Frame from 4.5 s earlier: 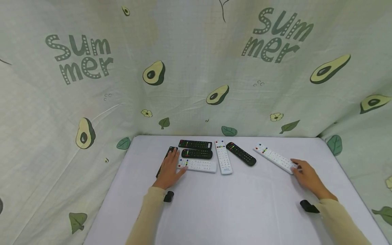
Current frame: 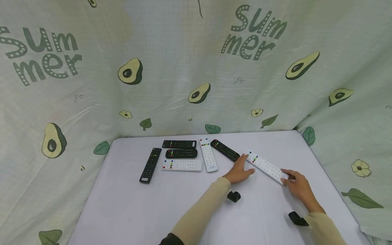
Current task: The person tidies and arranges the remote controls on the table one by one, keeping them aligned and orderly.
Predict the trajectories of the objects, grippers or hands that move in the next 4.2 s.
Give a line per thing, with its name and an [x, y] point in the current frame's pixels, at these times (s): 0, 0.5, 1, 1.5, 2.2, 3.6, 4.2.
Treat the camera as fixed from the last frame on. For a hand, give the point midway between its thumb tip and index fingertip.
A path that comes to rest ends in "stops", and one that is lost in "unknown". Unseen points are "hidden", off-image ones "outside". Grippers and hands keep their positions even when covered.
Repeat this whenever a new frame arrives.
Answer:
white remote control: [268, 168] [268, 171] [268, 172] [266, 174] [253, 181] [201, 199] [185, 206]
left hand: [254, 163] [254, 164] [255, 165] [252, 165] [236, 165] [188, 177] [175, 184]
right hand: [288, 177] [289, 180] [289, 181] [287, 184] [271, 193] [214, 215] [196, 225]

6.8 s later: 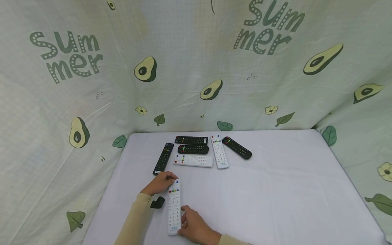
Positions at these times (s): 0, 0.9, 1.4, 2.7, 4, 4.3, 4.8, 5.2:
left hand: [175, 183] [176, 183] [186, 176] [216, 166] [233, 159] [234, 155] [232, 146] [234, 144]
right hand: [179, 225] [190, 219] [217, 201] [256, 165] [252, 155] [253, 155] [255, 157] [258, 158]

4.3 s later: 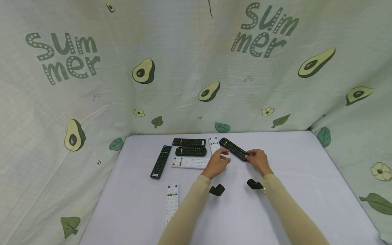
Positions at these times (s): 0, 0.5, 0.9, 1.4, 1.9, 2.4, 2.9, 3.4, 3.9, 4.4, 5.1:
rounded black remote control: [235, 150] [237, 150] [240, 151] [242, 152] [243, 153] [243, 157] [232, 170] [219, 183] [204, 195] [194, 202] [190, 203]
left hand: [232, 156] [230, 148] [232, 146] [233, 144] [231, 143] [232, 145] [224, 153] [212, 165] [199, 175] [191, 181] [189, 183]
right hand: [250, 156] [253, 158] [256, 160] [256, 160] [257, 162] [257, 168] [244, 182] [228, 198] [211, 210] [201, 217] [195, 219]

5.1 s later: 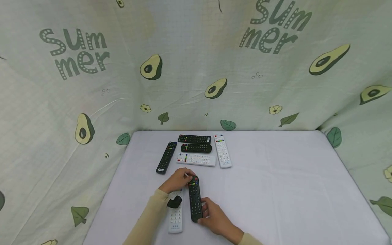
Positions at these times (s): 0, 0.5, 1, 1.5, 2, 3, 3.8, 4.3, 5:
rounded black remote control: [195, 199] [196, 199] [197, 200] [201, 206] stops
white remote control: [222, 151] [222, 151] [222, 151] [222, 151] [222, 151] [224, 148] [230, 152] [239, 154] [248, 158]
left hand: [194, 180] [194, 180] [195, 181] [197, 176] [210, 170] [222, 164] [223, 148] [224, 144] [229, 147]
right hand: [199, 215] [200, 213] [202, 213] [220, 189] [234, 169] [231, 162] [234, 165] [241, 167] [252, 171]

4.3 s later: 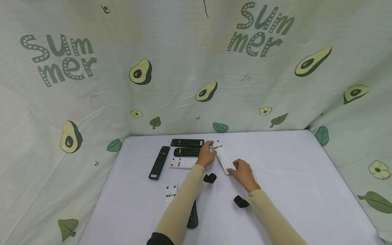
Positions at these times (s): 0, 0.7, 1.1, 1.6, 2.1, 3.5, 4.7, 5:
white remote control: [224, 158] [231, 161] [234, 163] [234, 165] [233, 171] [212, 198] [210, 207] [210, 208]
left hand: [216, 147] [221, 149] [222, 150] [221, 149] [220, 153] [205, 173] [206, 182] [207, 183]
right hand: [233, 169] [244, 173] [246, 175] [248, 178] [246, 186] [223, 218] [219, 228] [219, 228]

